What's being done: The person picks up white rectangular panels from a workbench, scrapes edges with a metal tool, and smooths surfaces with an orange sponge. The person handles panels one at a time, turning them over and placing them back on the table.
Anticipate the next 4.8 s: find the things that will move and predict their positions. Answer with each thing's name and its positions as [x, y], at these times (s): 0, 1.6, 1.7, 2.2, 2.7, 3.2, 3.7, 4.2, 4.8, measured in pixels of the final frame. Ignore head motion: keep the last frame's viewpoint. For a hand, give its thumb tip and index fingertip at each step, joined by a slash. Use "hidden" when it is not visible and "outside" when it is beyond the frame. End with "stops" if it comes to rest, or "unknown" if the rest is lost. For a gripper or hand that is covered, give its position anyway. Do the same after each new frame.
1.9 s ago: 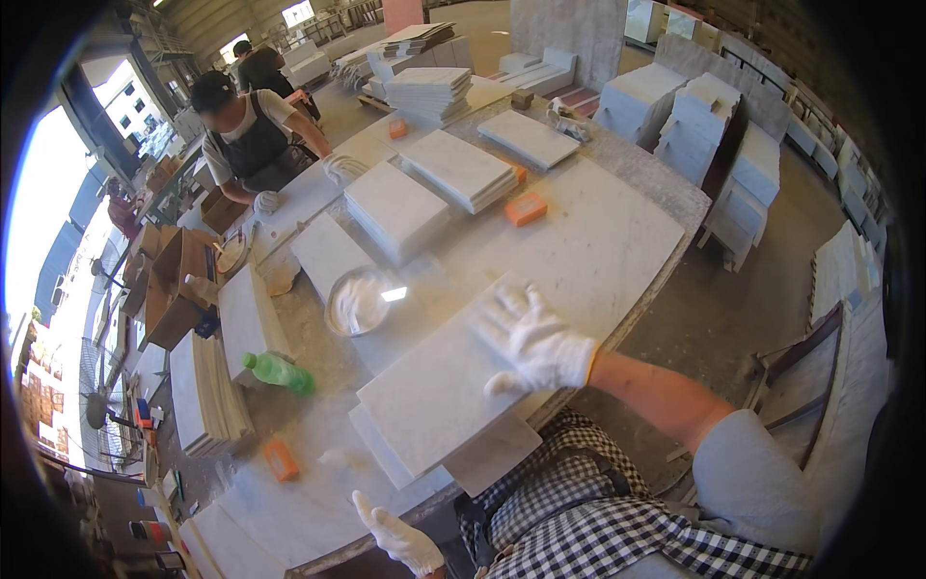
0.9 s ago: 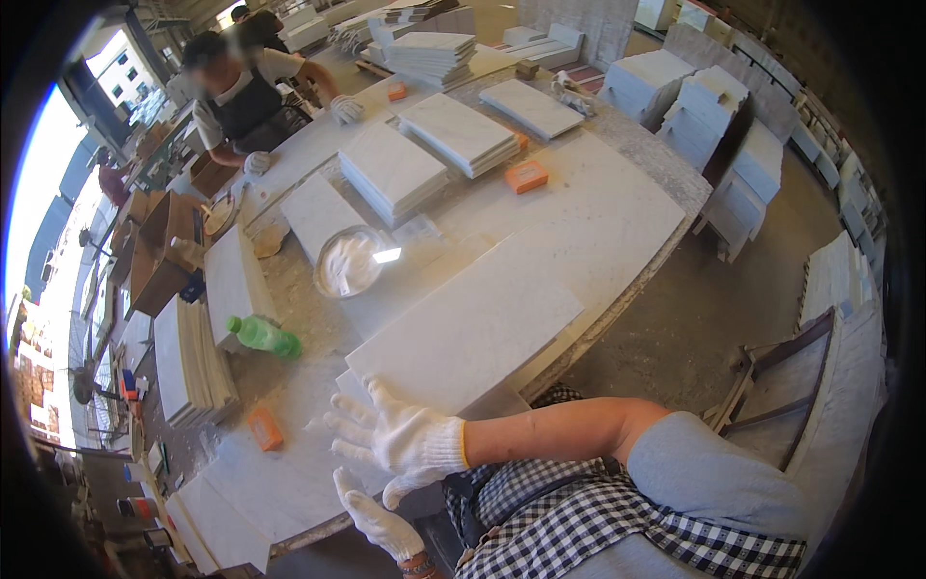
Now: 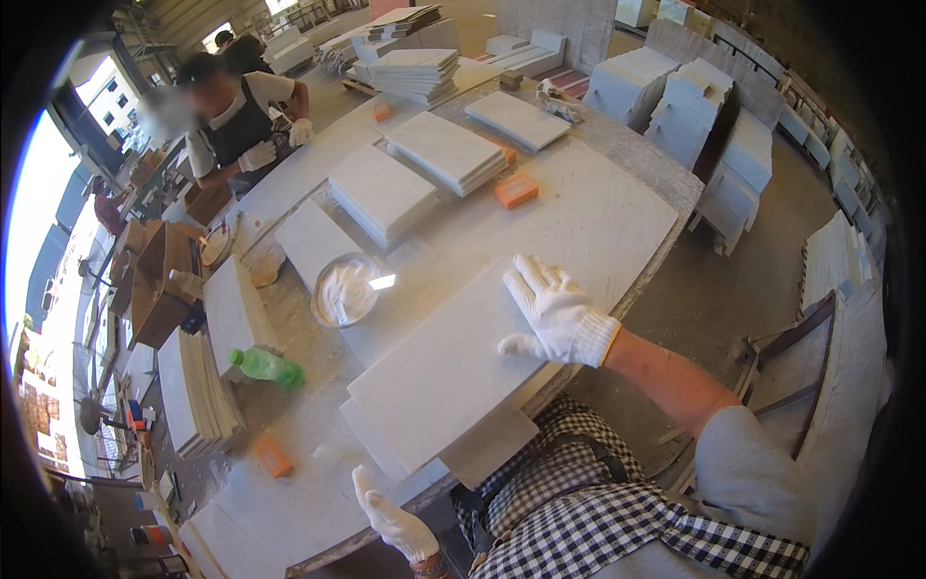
white marble panel: [451, 368] [460, 368] [461, 369] [488, 392] [498, 393] [579, 206] [527, 117] [518, 119] [518, 119]
left hand: [367, 495]/[358, 473] [389, 454]/[401, 443] [389, 455]/[401, 443] [385, 460]/[395, 446] [375, 478]/[395, 462] [448, 406]/[411, 377] [462, 436]/[417, 404] [464, 433]/[421, 399] [479, 478]/[460, 458]
right hand: [505, 343]/[515, 278] [489, 290]/[501, 276] [494, 292]/[506, 278] [606, 365]/[592, 390] [605, 397]/[565, 394] [641, 259]/[610, 260] [547, 129]/[539, 130] [551, 140]/[560, 169] [512, 330]/[508, 259]

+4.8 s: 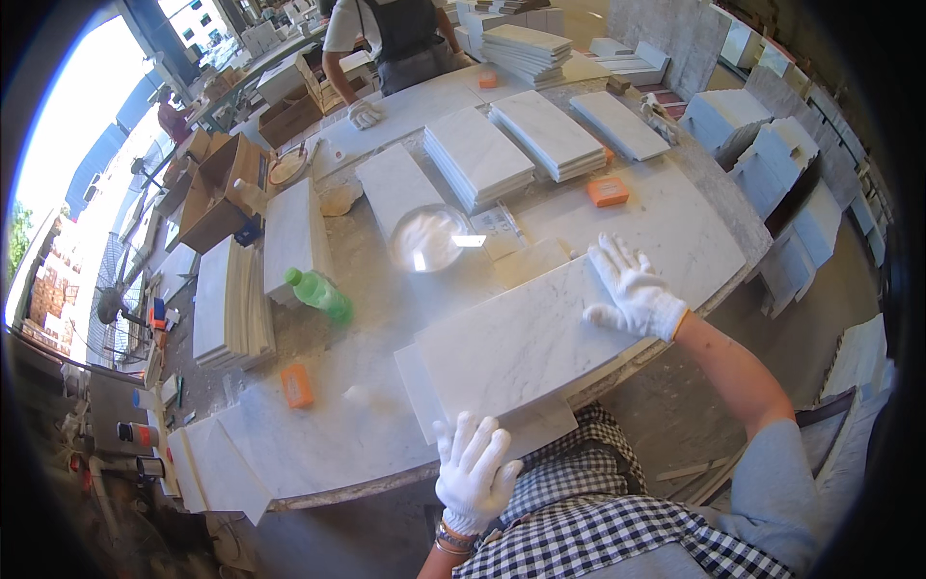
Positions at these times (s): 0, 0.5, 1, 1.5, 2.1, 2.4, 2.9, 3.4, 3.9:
white marble panel: [521, 345] [521, 345] [521, 345] [521, 345] [521, 345] [525, 344] [537, 363] [534, 366] [639, 284]
left hand: [510, 458]/[499, 434] [434, 482]/[420, 462] [449, 475]/[440, 459] [461, 480]/[456, 465] [444, 476]/[440, 456] [439, 447]/[430, 423] [430, 446]/[441, 430] [499, 427]/[507, 431] [550, 431]/[558, 415]
right hand: [580, 321]/[591, 253] [418, 453]/[389, 388] [645, 279]/[674, 242] [518, 300]/[531, 244] [488, 401]/[476, 337] [566, 281]/[578, 242] [631, 338]/[645, 319] [608, 394]/[579, 389] [711, 349]/[673, 339]

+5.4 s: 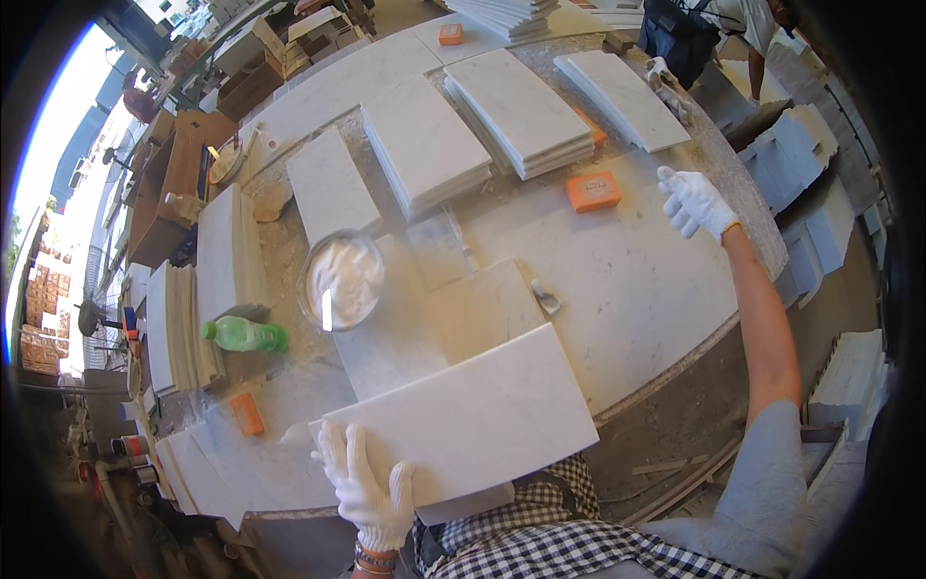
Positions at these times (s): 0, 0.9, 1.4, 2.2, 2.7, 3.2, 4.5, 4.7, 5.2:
left hand: [399, 466]/[353, 432] [345, 503]/[325, 482] [340, 509]/[329, 489] [332, 502]/[326, 480] [336, 493]/[330, 472] [338, 497]/[333, 476] [337, 497]/[333, 475] [327, 506]/[317, 482] [394, 436]/[356, 385]
right hand: [660, 169]/[663, 194] [376, 478]/[355, 401] [517, 384]/[556, 299] [345, 508]/[318, 444] [529, 402]/[571, 326] [477, 436]/[479, 378] [523, 392]/[543, 337] [609, 330]/[628, 295] [571, 358]/[572, 338]

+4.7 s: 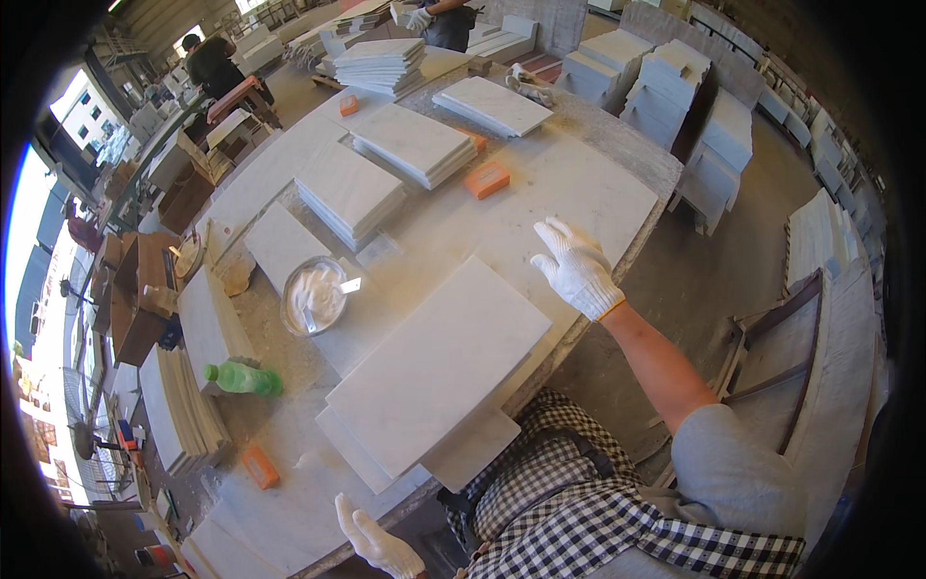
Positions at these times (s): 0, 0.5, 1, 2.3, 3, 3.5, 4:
small gray sandpaper piece: hidden [477, 268] [455, 256] [470, 318] [478, 389] [470, 340] [477, 387]
left hand: [356, 513]/[341, 499] [392, 408]/[347, 375] [356, 346]/[350, 366] [365, 376]/[344, 363] unknown
right hand: [534, 267]/[537, 235] [520, 309]/[514, 294] [465, 267]/[463, 265] [480, 339]/[471, 323] [491, 378]/[479, 374] [495, 353]/[477, 351] [491, 391]/[473, 387]

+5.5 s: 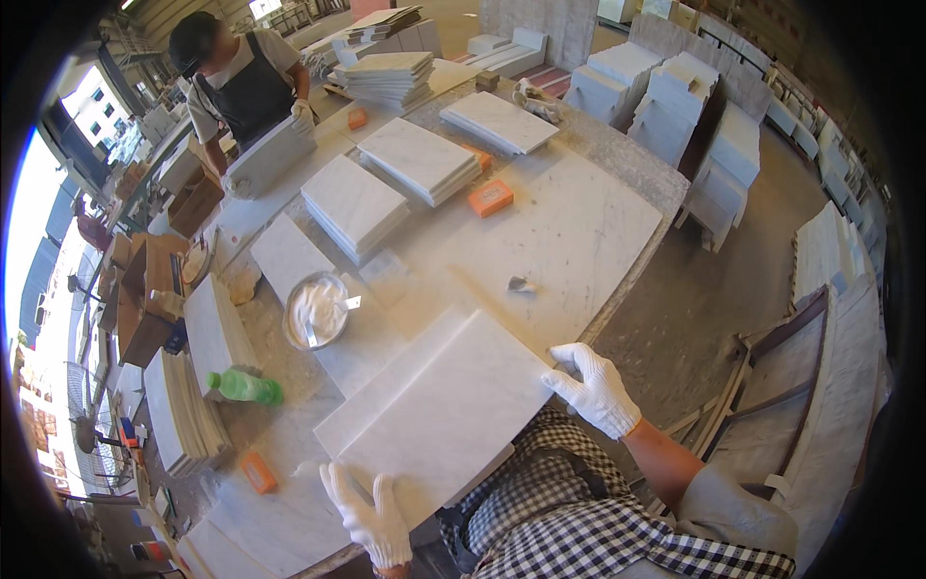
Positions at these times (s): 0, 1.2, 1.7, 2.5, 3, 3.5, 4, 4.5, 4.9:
white marble panel: [446, 417] [431, 420] [431, 436] [430, 465] [429, 441] [423, 444] [429, 434] [421, 445] [421, 445]
small white glue bottle: [307, 470] [307, 470] [307, 470] [307, 470] [307, 470] [307, 470] [307, 470] [288, 443] [320, 465]
left hand: [373, 480]/[350, 472] [363, 519]/[381, 499] [358, 508]/[373, 494] [390, 539]/[397, 513] [387, 514]/[401, 518] [407, 507]/[389, 524] [330, 488]/[316, 495] [295, 442]/[289, 435] [324, 465]/[324, 445]
right hand: [544, 375]/[554, 360] [556, 389]/[544, 381] [521, 439]/[520, 439] [519, 458]/[500, 437] [521, 428]/[509, 413] [528, 387]/[536, 391] [552, 359]/[567, 378] [568, 388]/[572, 396] [471, 502]/[465, 456]

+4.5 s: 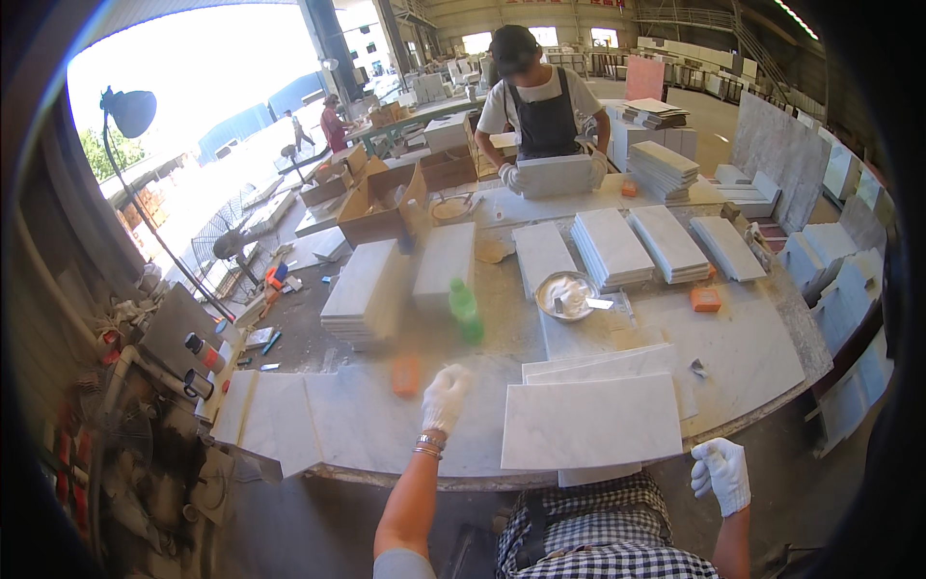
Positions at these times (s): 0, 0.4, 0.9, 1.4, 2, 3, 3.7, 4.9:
small white glue bottle: [460, 372] [530, 380] [649, 424] [730, 383] [718, 394] [719, 385] stops
left hand: [465, 376]/[460, 370] [532, 383]/[534, 374] [646, 430]/[640, 427] [593, 409]/[580, 377] [596, 412]/[578, 381] [615, 400]/[581, 395] [608, 406]/[571, 407] [636, 412]/[608, 410]
right hand: [705, 439]/[696, 458] [619, 467]/[627, 439] [632, 436]/[650, 415] [723, 383]/[722, 388] [722, 404]/[736, 399] [647, 452]/[629, 451] [630, 457]/[625, 467] [598, 311]/[598, 304]

